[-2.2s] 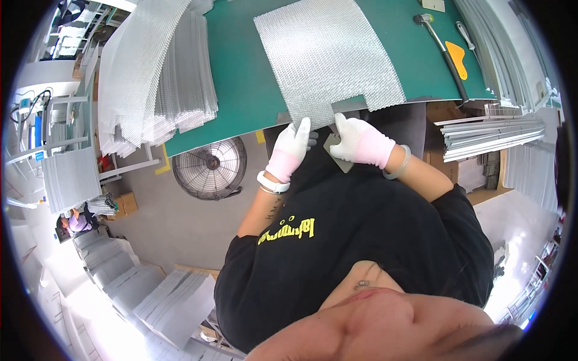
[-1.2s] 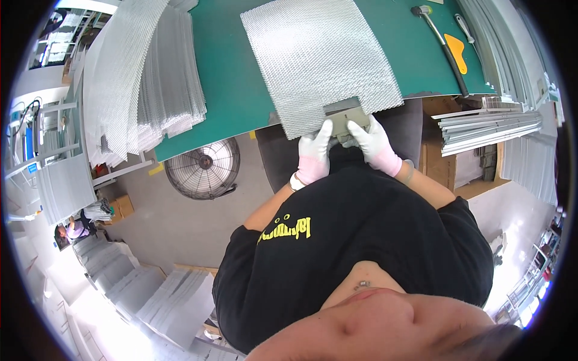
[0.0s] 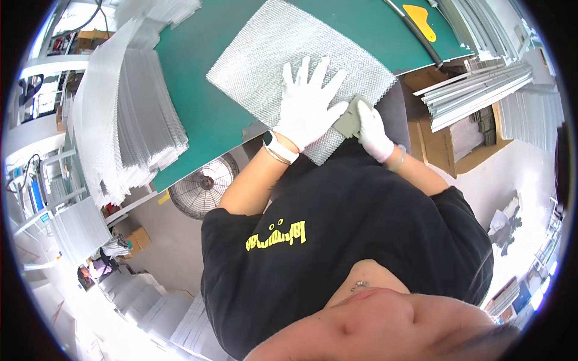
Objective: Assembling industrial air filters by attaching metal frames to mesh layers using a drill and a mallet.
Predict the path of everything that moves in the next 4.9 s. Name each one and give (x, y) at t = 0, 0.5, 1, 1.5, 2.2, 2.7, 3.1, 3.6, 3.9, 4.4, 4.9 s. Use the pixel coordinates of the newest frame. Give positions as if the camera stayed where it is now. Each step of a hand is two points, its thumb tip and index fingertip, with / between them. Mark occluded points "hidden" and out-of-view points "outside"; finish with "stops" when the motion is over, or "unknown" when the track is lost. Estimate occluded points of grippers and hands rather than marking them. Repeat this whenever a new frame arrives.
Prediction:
notched silver mesh filter panel: (298, 77) (301, 75) (301, 75) (285, 49) (285, 49) (285, 49) (281, 65) (263, 32) (265, 23) (266, 21) (270, 30)
gray plastic latch handle: (353, 117) (352, 118) (350, 118) (311, 92) (311, 92) (311, 92) (284, 122) (278, 69) (275, 60) (277, 55) (290, 62)
bendable aluminum frame strip: hidden hidden hidden (487, 85) (319, 153) (354, 192) (359, 190) (373, 189) (382, 158) (379, 157) (395, 146)
left hand: (345, 106)/(344, 73) (342, 107)/(341, 77) (338, 107)/(339, 79) (353, 158)/(359, 147) (164, 237)/(174, 210) (258, 147)/(280, 140) (318, 124)/(328, 116) (326, 48)/(331, 43) (329, 42)/(328, 35) (330, 36)/(331, 31) (340, 67)/(345, 54)
right hand: (356, 105)/(344, 109) (358, 103)/(348, 102) (346, 98)/(338, 107) (414, 95)/(409, 93) (468, 92)/(444, 79) outside (346, 68)/(338, 66) (366, 106)/(358, 77) (369, 108)/(361, 77) (363, 108)/(360, 80) (332, 30)/(336, 33)

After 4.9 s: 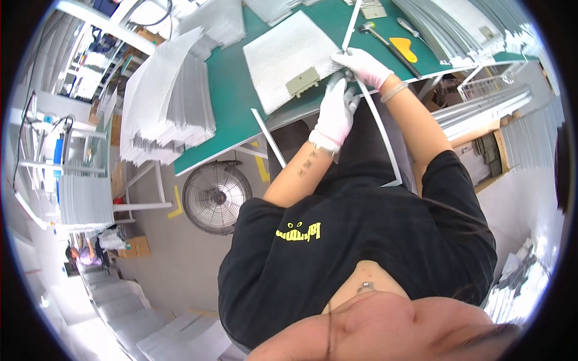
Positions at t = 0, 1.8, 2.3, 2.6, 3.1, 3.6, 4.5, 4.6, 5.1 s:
notched silver mesh filter panel: (291, 60) outside outside outside outside (268, 16) (259, 14) (259, 14) (254, 29)
gray plastic latch handle: (303, 82) (244, 9) (276, 12) (283, 25) (285, 30) (297, 54) (291, 54) stops
bendable aluminum frame strip: (388, 153) (298, 105) (307, 85) (304, 85) (301, 82) (300, 77) (295, 63) (296, 61) (290, 59)
left hand: (336, 82)/(342, 74) (167, 63)/(165, 46) (219, 38)/(215, 27) (233, 50)/(227, 42) (214, 38)/(208, 32) (234, 66)/(229, 60) (194, 50)/(189, 39) (197, 48)/(190, 37) (211, 56)/(201, 50)
right hand: (333, 58)/(337, 62) outside outside (337, 3)/outside outside (351, 19)/(348, 13) outside outside outside/(361, 4)

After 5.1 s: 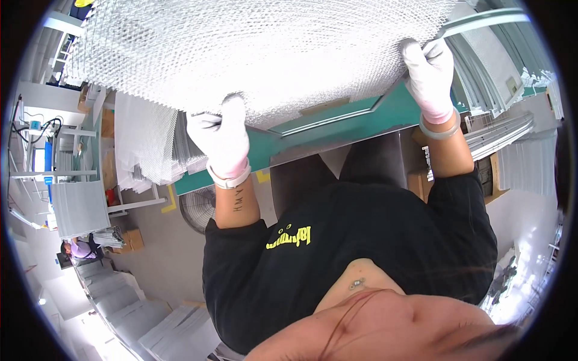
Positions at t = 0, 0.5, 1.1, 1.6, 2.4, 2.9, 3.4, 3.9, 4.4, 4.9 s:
notched silver mesh filter panel: (275, 52) (312, 67) (335, 128) (349, 177) (342, 180) (324, 115) (318, 116) (346, 183) (347, 184) (342, 170)
gray plastic latch handle: (324, 106) (327, 118) (320, 96) (328, 117) (328, 117) hidden hidden hidden hidden (326, 112)
bendable aluminum frame strip: (327, 122) (329, 120) (319, 94) (325, 110) (325, 111) (319, 103) (311, 95) (350, 105) (355, 104) (331, 104)
left hand: (228, 98)/(215, 88) (271, 112)/(261, 99) (246, 167)/(258, 158) (293, 201)/(313, 171) (279, 140)/(279, 131) (265, 149)/(255, 127) (243, 180)/(255, 150) (341, 141)/(348, 119) (345, 130)/(354, 119) (318, 113)/(318, 111)
right hand: (396, 43)/(412, 58) (376, 78)/(373, 61) (446, 114)/(432, 116) (456, 201)/(438, 216) (453, 184)/(429, 204) (429, 85)/(417, 86) (418, 93)/(410, 90) (416, 192)/(424, 187) (417, 195)/(420, 190) (412, 178)/(416, 174)

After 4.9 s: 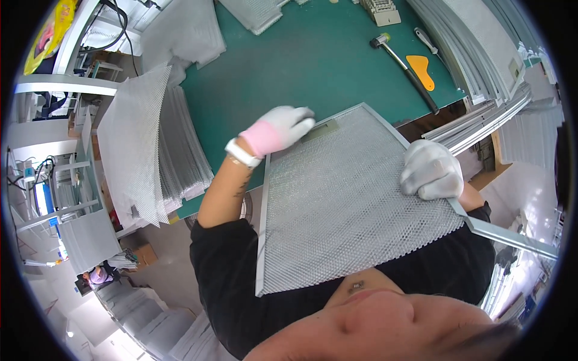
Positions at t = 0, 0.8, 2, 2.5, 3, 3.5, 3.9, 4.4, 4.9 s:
notched silver mesh filter panel: (343, 194) (339, 177) (301, 115) (279, 140) (279, 117) (274, 122) (290, 112) (263, 88) (277, 66)
gray plastic latch handle: (321, 131) (312, 126) hidden hidden hidden hidden hidden hidden (222, 87)
bendable aluminum frame strip: (325, 120) (310, 121) (271, 81) (237, 106) (222, 73) (219, 77) (237, 68) (256, 67) (281, 36)
black-handled mallet: (407, 70) (407, 70) (407, 70) (407, 70) (407, 70) (407, 70) (407, 70) (412, 68) (540, 85)
left hand: (311, 122)/(312, 118) (265, 253)/(263, 225) (219, 121)/(211, 102) (216, 125)/(180, 119) (210, 89)/(168, 94) (193, 100)/(163, 91) (199, 98)/(173, 92) (386, 70)/(414, 61) (384, 57)/(377, 20)
right hand: (417, 200)/(421, 194) (421, 170)/(412, 156) (403, 57)/(345, 50) (308, 91)/(243, 86) (304, 58)/(222, 64) (282, 58)/(222, 63) (226, 81)/(224, 33) (423, 84)/(421, 70) (521, 119)/(527, 64)

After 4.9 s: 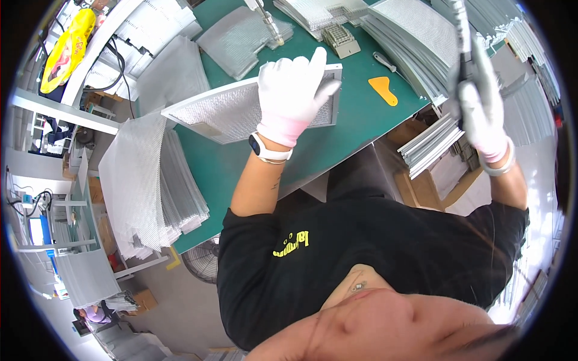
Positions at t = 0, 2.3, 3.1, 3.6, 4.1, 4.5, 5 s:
notched silver mesh filter panel: (248, 108) (241, 101) (244, 112) (245, 119) (269, 166) (330, 184) (338, 191)
gray plastic latch handle: (207, 130) (205, 109) (205, 124) (206, 134) (226, 144) hidden hidden
bendable aluminum frame strip: (248, 83) (241, 81) (239, 92) (237, 100) (318, 205) (321, 169) (330, 183)
black-handled mallet: (465, 50) (362, 96) stops
power drill with gray feeder attachment: (262, 11) (282, 24) (266, 53) (275, 24) (271, 57) (284, 77) (268, 114)
left hand: (334, 84)/(321, 54) (339, 72)/(340, 62) (341, 75)/(333, 81) (334, 96)/(328, 95) (288, 210)/(288, 198) (313, 177)/(301, 171) (323, 194)/(320, 174)

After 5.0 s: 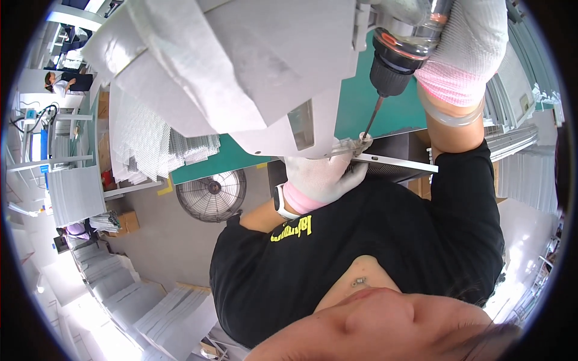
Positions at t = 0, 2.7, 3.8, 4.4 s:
notched silver mesh filter panel: (379, 170) (502, 74) (501, 59) (501, 59)
gray plastic latch handle: hidden (555, 141) (527, 102) (527, 102)
bendable aluminum frame strip: (375, 159) hidden (476, 8) (476, 8)
power drill with gray feeder attachment: (330, 59) outside stops
thin notched mesh sheet: (140, 140) (153, 87) (175, 106) (167, 84)
left hand: (355, 165)/(360, 143) (169, 162)/(150, 149) (204, 165)/(197, 144) (112, 188)/(100, 166)

